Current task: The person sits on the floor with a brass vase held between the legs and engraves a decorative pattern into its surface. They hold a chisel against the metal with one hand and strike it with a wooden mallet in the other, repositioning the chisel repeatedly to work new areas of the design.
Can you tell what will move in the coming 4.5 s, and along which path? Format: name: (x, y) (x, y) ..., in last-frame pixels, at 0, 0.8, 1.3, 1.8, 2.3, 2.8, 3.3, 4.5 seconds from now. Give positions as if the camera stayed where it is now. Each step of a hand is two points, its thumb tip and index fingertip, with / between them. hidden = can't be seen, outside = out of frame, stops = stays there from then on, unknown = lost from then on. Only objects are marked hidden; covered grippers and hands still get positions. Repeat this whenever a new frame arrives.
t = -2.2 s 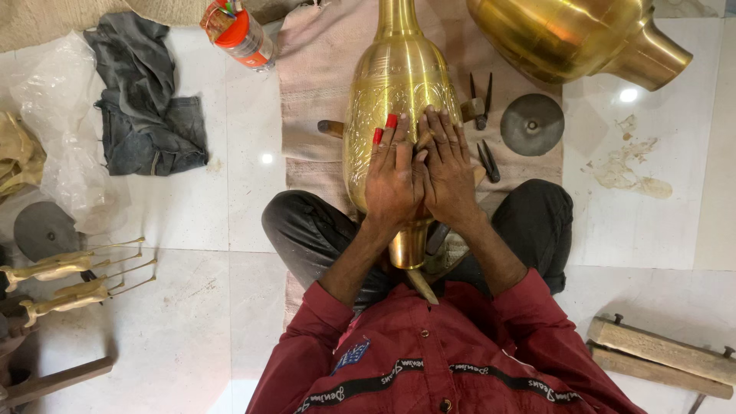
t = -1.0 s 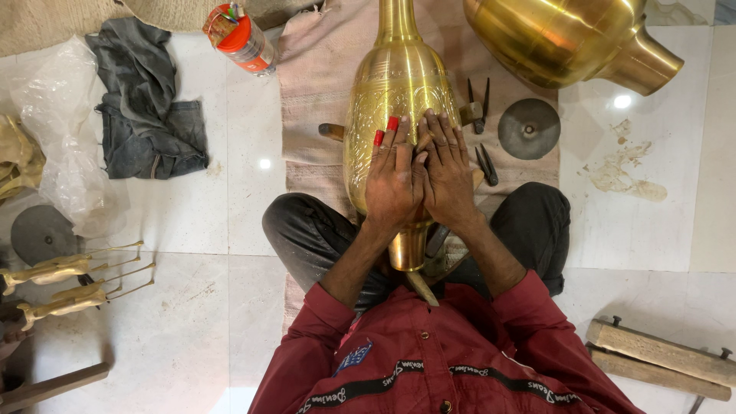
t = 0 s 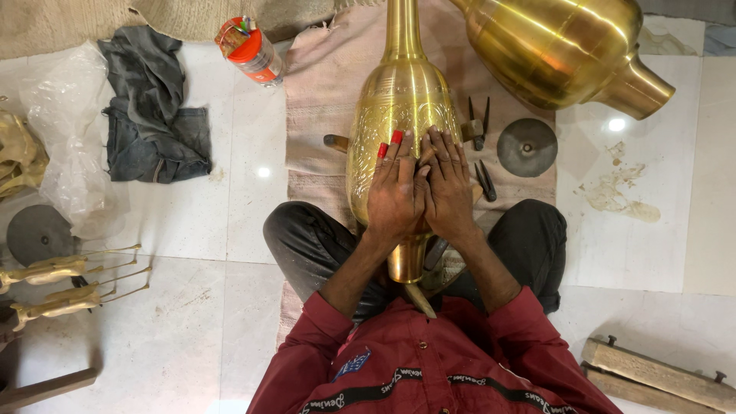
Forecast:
small engraving chisel: (422, 166) (421, 169) (327, 179) (327, 177) (327, 173) (322, 179) (373, 169) (417, 165)
wooden mallet stick: (439, 247) (439, 247) (439, 247) (439, 247) (439, 247) (457, 227) (475, 222) (472, 144)
left hand: (424, 169)/(416, 152) (424, 171)/(415, 152) (331, 181)/(337, 174) (327, 181)/(322, 169) (328, 175)/(336, 170) (329, 180)/(320, 168) (376, 173)/(378, 165) (412, 182)/(422, 157)
right hand: (424, 172)/(427, 137) (423, 174)/(426, 140) (483, 181)/(480, 164) (484, 167)/(451, 162) (472, 174)/(447, 170) (470, 206)/(472, 206) (463, 223)/(467, 228) (526, 188)/(514, 151)

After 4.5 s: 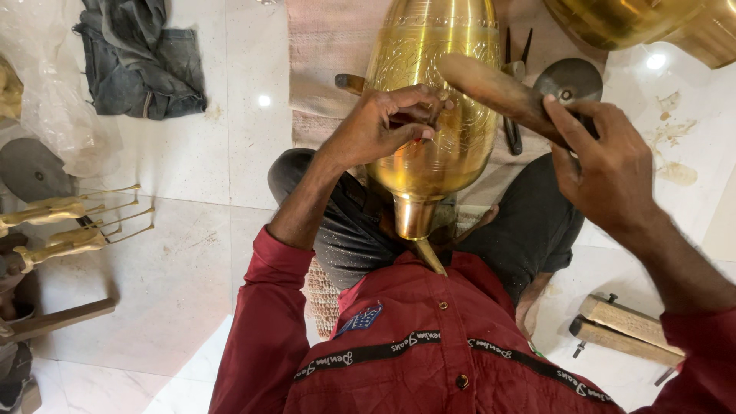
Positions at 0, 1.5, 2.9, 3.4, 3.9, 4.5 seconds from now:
small engraving chisel: (437, 112) (425, 112) (399, 132) (401, 139) (410, 126) (422, 109)
wooden mallet stick: (512, 99) (473, 77) (441, 105) (408, 115) (434, 125) (498, 96)
left hand: (430, 131)/(444, 102) (426, 126)/(429, 95) (415, 139)/(405, 125) (415, 145)/(402, 128) (413, 152)/(399, 134) (428, 125)/(422, 91)
right hand: (558, 146)/(554, 103) (558, 92)/(512, 72) (473, 128)/(437, 94) (458, 134)/(419, 108) (462, 148)/(421, 119) (542, 119)/(519, 83)

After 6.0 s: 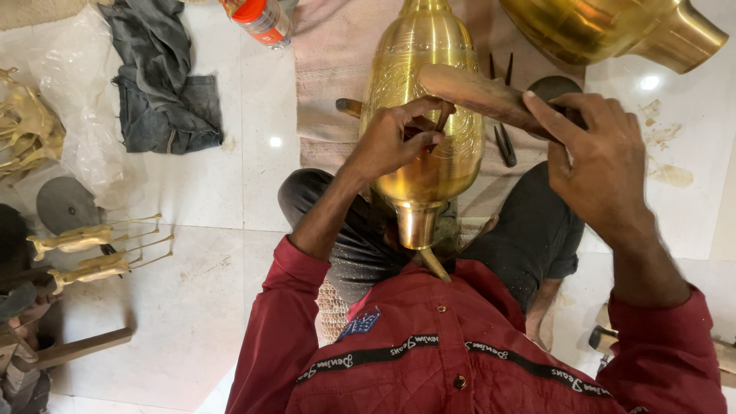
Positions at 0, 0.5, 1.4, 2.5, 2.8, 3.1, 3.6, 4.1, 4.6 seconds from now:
small engraving chisel: (442, 123) (449, 122) (463, 142) (469, 157) (466, 160) (461, 119) (434, 109) (432, 112) (407, 115)
wooden mallet stick: (500, 102) (533, 95) (519, 147) (526, 178) (583, 195) (530, 169) (511, 114) (484, 78) (443, 59)
left hand: (440, 136)/(447, 103) (432, 134)/(454, 103) (449, 152)/(474, 127) (457, 161)/(480, 150) (450, 164)/(478, 154) (456, 121)/(481, 106) (430, 128)/(437, 95) (429, 124)/(434, 95) (417, 129)/(405, 104)
right hand: (555, 139)/(528, 96) (558, 155)/(572, 99) (544, 191)/(547, 151) (527, 220)/(554, 189) (533, 227)/(586, 207) (517, 214)/(544, 177) (554, 156)/(538, 115) (552, 108)/(516, 72) (516, 86)/(459, 49)

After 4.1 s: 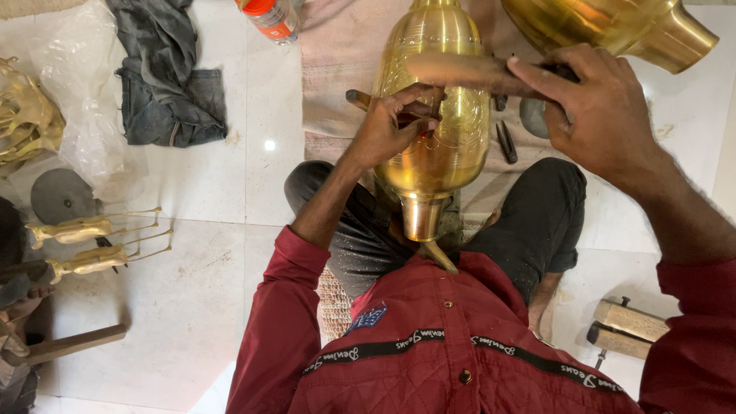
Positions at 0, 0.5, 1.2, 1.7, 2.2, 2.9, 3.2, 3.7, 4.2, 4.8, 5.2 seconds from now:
small engraving chisel: (435, 109) (411, 112) (406, 118) (416, 108) (438, 110) (472, 128) (472, 143) (441, 119) (437, 119) (446, 123) (447, 129)
wooden mallet stick: (489, 75) (451, 53) (464, 68) (507, 65) (493, 77) (561, 145) (532, 168) (515, 149) (504, 123) (523, 100) (506, 116)
left hand: (432, 121)/(438, 92) (420, 126)/(409, 101) (417, 126)/(399, 103) (425, 124)/(416, 95) (430, 121)/(440, 93) (453, 136)/(479, 117) (455, 147)/(481, 139) (439, 134)/(447, 101) (434, 135)/(439, 102) (435, 139)/(450, 107) (436, 144)/(451, 117)
right hand: (553, 105)/(520, 69) (521, 81)/(467, 43) (518, 94)/(471, 63) (533, 80)/(504, 56) (543, 106)/(516, 69) (542, 184)/(562, 165) (530, 205)/(553, 179) (530, 191)/(540, 151) (551, 154)/(529, 119) (540, 140)/(547, 92) (533, 146)/(528, 114)

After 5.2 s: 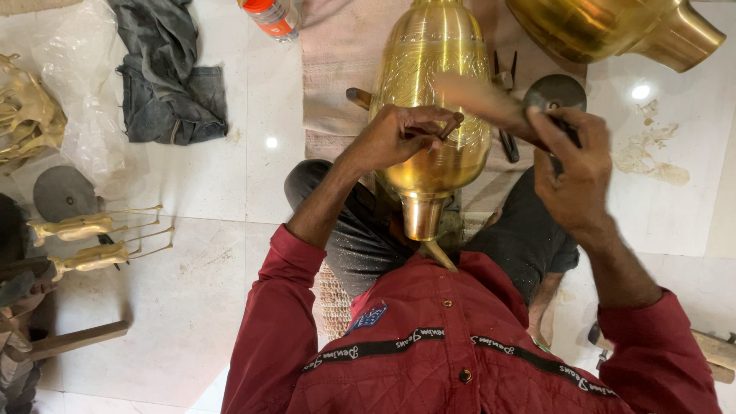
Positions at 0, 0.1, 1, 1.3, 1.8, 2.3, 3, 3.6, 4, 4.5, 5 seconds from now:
small engraving chisel: (449, 128) (448, 129) (430, 119) (432, 121) (427, 124) (417, 120) (430, 118) (446, 115) (471, 122) (476, 125) (481, 137)
wooden mallet stick: (508, 115) (546, 99) (517, 97) (494, 86) (474, 88) (481, 91) (524, 91) (512, 86) (558, 118) (573, 146) (556, 154)
left hand: (438, 142)/(453, 115) (437, 145)/(451, 115) (433, 135)/(429, 100) (435, 134)/(433, 101) (433, 139)/(421, 111) (425, 133)/(414, 105) (437, 133)/(425, 100) (444, 132)/(446, 97) (458, 135)/(481, 105) (458, 138)/(484, 106) (468, 141)/(498, 128)
right hand: (535, 145)/(530, 113) (542, 144)/(571, 99) (544, 109)/(513, 88) (541, 105)/(496, 80) (533, 105)/(490, 83) (539, 115)/(505, 88) (553, 110)/(521, 82) (555, 111)/(533, 71) (562, 164)/(581, 121) (562, 182)/(581, 154) (550, 196)/(573, 161)

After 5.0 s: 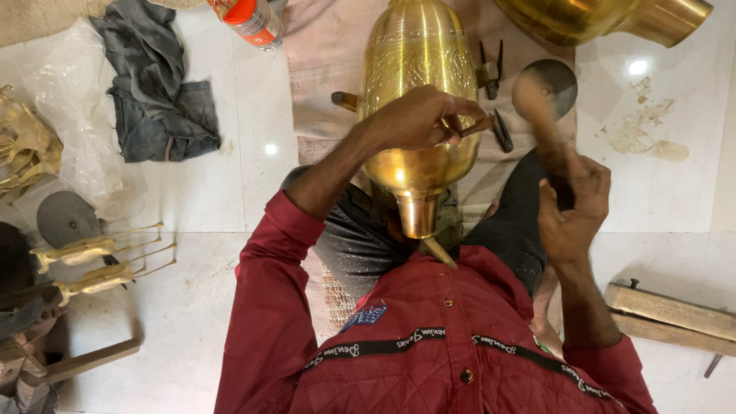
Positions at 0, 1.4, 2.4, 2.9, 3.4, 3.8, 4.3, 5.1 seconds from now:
small engraving chisel: (473, 129) (472, 137) (440, 111) (416, 111) (417, 110) (400, 120) (392, 137) (393, 139)
wooden mallet stick: (550, 140) (545, 166) (542, 150) (512, 110) (487, 66) (461, 60) (411, 70) (426, 86)
left hand: (460, 134)/(489, 119) (443, 139)/(480, 123) (439, 122)/(460, 102) (415, 127)/(416, 93) (416, 128)/(416, 96) (407, 132)/(394, 103) (404, 144)/(381, 126) (405, 144)/(379, 131)
right hand: (547, 183)/(567, 146) (537, 198)/(552, 163) (534, 195)/(560, 154) (559, 133)/(529, 103) (544, 84)/(501, 58) (505, 61)/(448, 59) (451, 80)/(401, 68) (439, 105)/(395, 96)

